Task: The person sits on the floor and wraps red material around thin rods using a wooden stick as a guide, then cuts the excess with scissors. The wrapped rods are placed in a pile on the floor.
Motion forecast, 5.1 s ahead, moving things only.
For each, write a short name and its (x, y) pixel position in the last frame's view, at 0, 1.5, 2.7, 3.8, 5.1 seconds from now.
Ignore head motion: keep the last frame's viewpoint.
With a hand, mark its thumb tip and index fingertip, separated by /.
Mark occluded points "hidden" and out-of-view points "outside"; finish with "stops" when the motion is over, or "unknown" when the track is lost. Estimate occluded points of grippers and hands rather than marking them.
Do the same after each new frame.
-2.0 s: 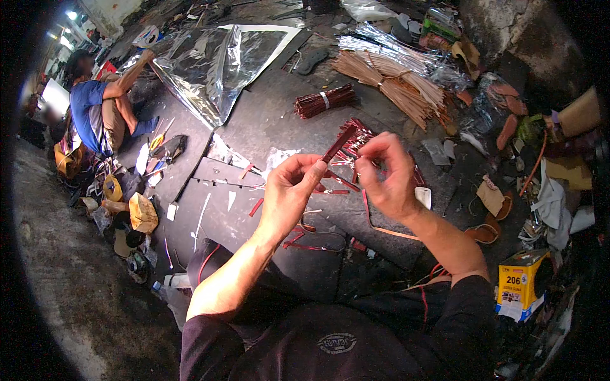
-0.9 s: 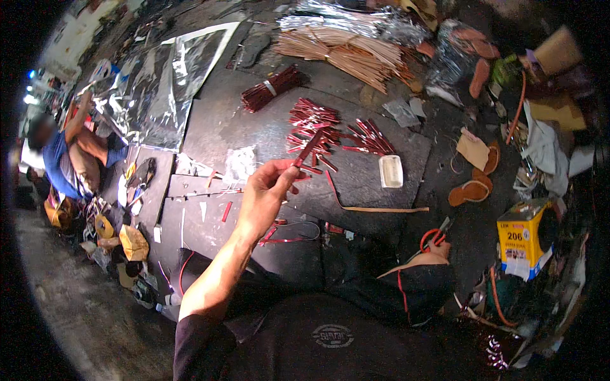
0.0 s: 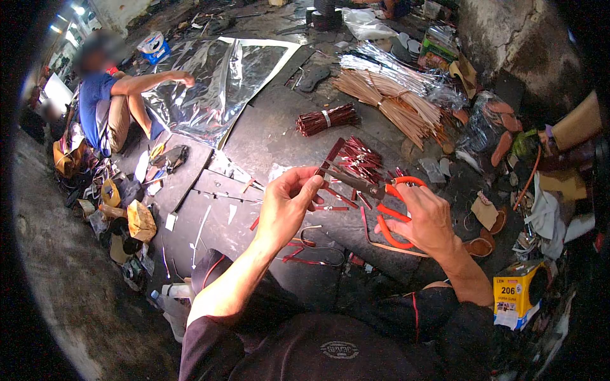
orange-handled scissors: (383, 195) (470, 228) hidden (455, 277) (455, 277)
dark red strap: (330, 158) (341, 183) (343, 212) (343, 231) (372, 227)
long red strip with tan backing: (385, 247) (385, 247) hidden (397, 250) (400, 244)
left hand: (322, 177)/(322, 173) (330, 193)/(329, 196) (334, 219)/(329, 214) (335, 222)/(337, 223) (367, 218)/(371, 215)
right hand: (384, 226)/(400, 186) (470, 225)/(466, 227) (350, 221)/(353, 214) (359, 226)/(367, 224) (389, 229)/(385, 227)

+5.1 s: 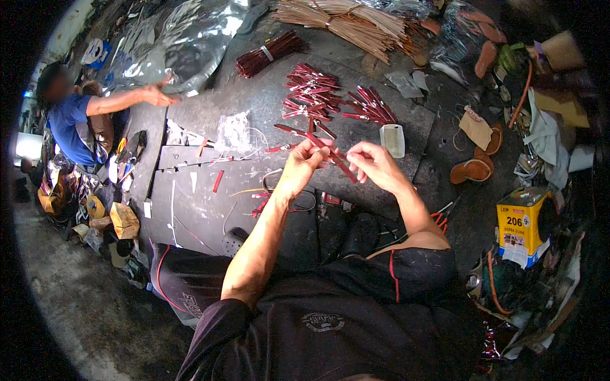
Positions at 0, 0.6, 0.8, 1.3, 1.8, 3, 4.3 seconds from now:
orange-handled scissors: (442, 217) (442, 217) (442, 217) (442, 217) (442, 217) (442, 213) (342, 191)
dark red strap: (332, 157) (329, 144) (328, 143) (327, 146) (331, 150) (333, 143) (317, 145)
long red strip with tan backing: (367, 174) (363, 157) (364, 158) (364, 158) (365, 162) (376, 172) (369, 172)
left hand: (324, 148)/(329, 143) (317, 143)/(326, 136) (319, 144)/(326, 136) (321, 144)/(327, 141) (324, 146)/(324, 146) (312, 145)/(313, 144) (303, 149)/(303, 148)
right hand: (352, 156)/(349, 155) (357, 151)/(352, 153) (356, 150)/(351, 153) (352, 151)/(348, 154) (353, 151)/(352, 154) (427, 213)/(436, 217) (349, 190)/(331, 204)

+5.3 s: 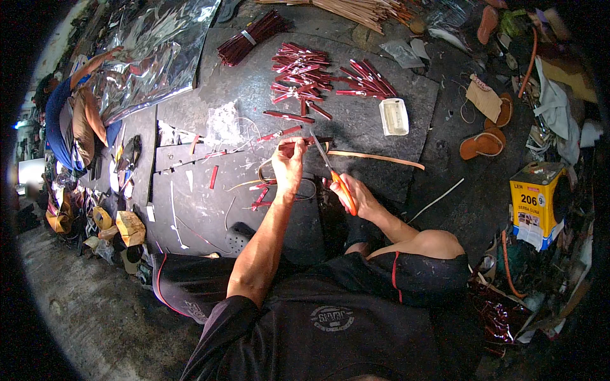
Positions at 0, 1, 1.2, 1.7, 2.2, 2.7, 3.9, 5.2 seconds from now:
orange-handled scissors: (337, 179) (450, 205) (450, 205) (450, 205) (450, 205) (450, 205) hidden hidden
dark red strap: (305, 141) (330, 162) (322, 163) (330, 179) (364, 121) stops
dark red strap: hidden hidden hidden hidden hidden (330, 87) (193, 121) (216, 137)
left hand: (302, 141)/(301, 139) (316, 151)/(325, 154) (318, 157)/(327, 161) (326, 167)/(324, 167) (341, 117)/(331, 117) (344, 97)/(344, 90) (184, 122)/(202, 107) (221, 138)/(222, 122)
right hand: (331, 187)/(333, 186) (367, 166)/(366, 155) (336, 169)/(333, 162) (365, 154)/(363, 148) (417, 150)/(415, 145) (422, 153)/(420, 151) (234, 97)/(232, 84) (234, 128)/(240, 122)

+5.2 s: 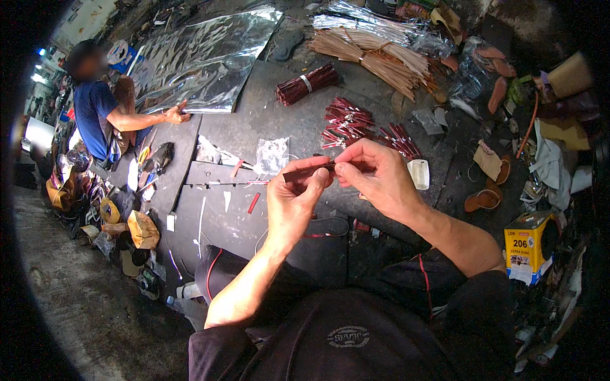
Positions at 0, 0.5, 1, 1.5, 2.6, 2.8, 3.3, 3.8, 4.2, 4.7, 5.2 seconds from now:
dark red strap: (319, 170) (321, 169) (331, 173) (328, 172) (325, 162) (340, 157) (342, 141) (355, 151) (384, 174) (369, 192) (356, 195)
left hand: (325, 172)/(324, 159) (318, 169)/(320, 161) (326, 174)/(326, 166) (330, 176)/(327, 170) (321, 160)/(324, 157) (310, 154)/(316, 150) (317, 163)/(312, 152) (308, 156)/(310, 148) (344, 184)/(340, 168) (369, 188)/(368, 191) (361, 197)/(359, 194)
right hand: (341, 167)/(341, 163) (366, 160)/(367, 142) (346, 175)/(346, 168) (342, 177)/(342, 167) (356, 159)/(352, 157) (369, 157)/(363, 154) (370, 159)/(372, 147) (398, 145)/(390, 145) (417, 173)/(411, 166) (387, 205)/(383, 202) (383, 186)/(384, 183)

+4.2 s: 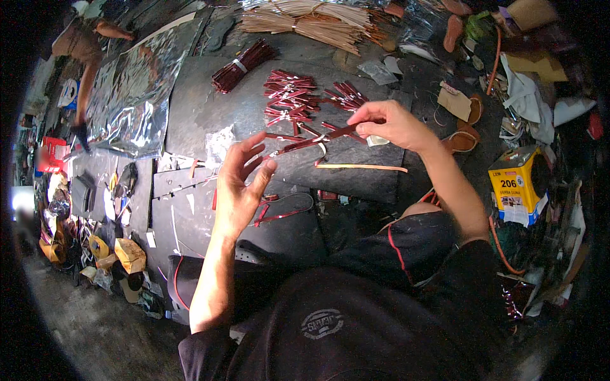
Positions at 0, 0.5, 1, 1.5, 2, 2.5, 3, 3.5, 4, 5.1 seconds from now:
dark red strap: (347, 134) (347, 134) (342, 133) (417, 121) (429, 120) (429, 120) (429, 120) (429, 120) hidden hidden
dark red strap: (324, 138) (323, 160) (312, 165) (351, 151) (287, 172) (293, 172) (284, 160) (271, 143) (234, 125) (247, 145)
long red strip with tan backing: (361, 167) (361, 167) (361, 167) (361, 167) (361, 167) (361, 167) (361, 167) (361, 167) (366, 155) (278, 146)
left hand: (270, 161)/(266, 144) (321, 156)/(322, 158) (317, 166)/(316, 164) (368, 152)/(362, 145) (293, 169)/(293, 167) (296, 172)/(297, 171) (291, 156)/(292, 155) (262, 136)/(270, 136) (205, 127)/(217, 117) (246, 150)/(247, 138)
right hand: (361, 128)/(354, 122) (346, 169)/(342, 166) (341, 149)/(342, 146) (410, 140)/(411, 135) (360, 124)/(361, 123) (376, 101)/(376, 102) (356, 97)/(359, 95) (318, 147)/(327, 140) (331, 115)/(328, 111) (261, 146)/(256, 127)

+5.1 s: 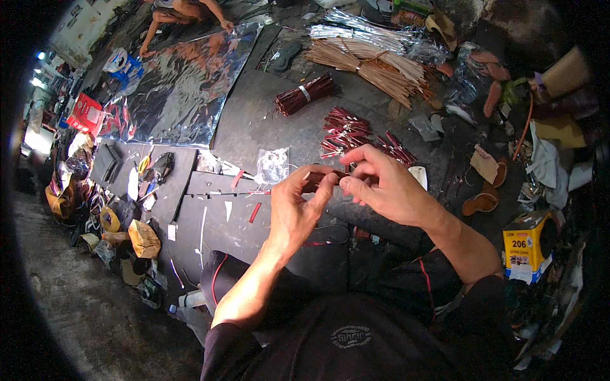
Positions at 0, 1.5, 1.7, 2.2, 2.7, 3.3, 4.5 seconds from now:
orange-handled scissors: (467, 238) (467, 238) (467, 238) (467, 238) (467, 238) (467, 238) (417, 210)
dark red strap: (334, 175) (335, 185) (335, 183) (332, 179) (341, 174) (340, 179) (319, 184)
long red strip with tan backing: (362, 183) (366, 195) (369, 210) (368, 189) (387, 196) (378, 187) (367, 184)
left hand: (333, 179)/(332, 169) (340, 184)/(345, 173) (341, 183)/(343, 173) (336, 177)/(340, 175) (339, 171)/(338, 170) (335, 178)/(335, 174) (315, 183)/(314, 181)
right hand: (350, 180)/(344, 162) (354, 184)/(355, 183) (354, 186)/(355, 184) (359, 177)/(361, 184) (376, 177)/(375, 177) (437, 236)/(449, 234) (420, 210)/(407, 217)

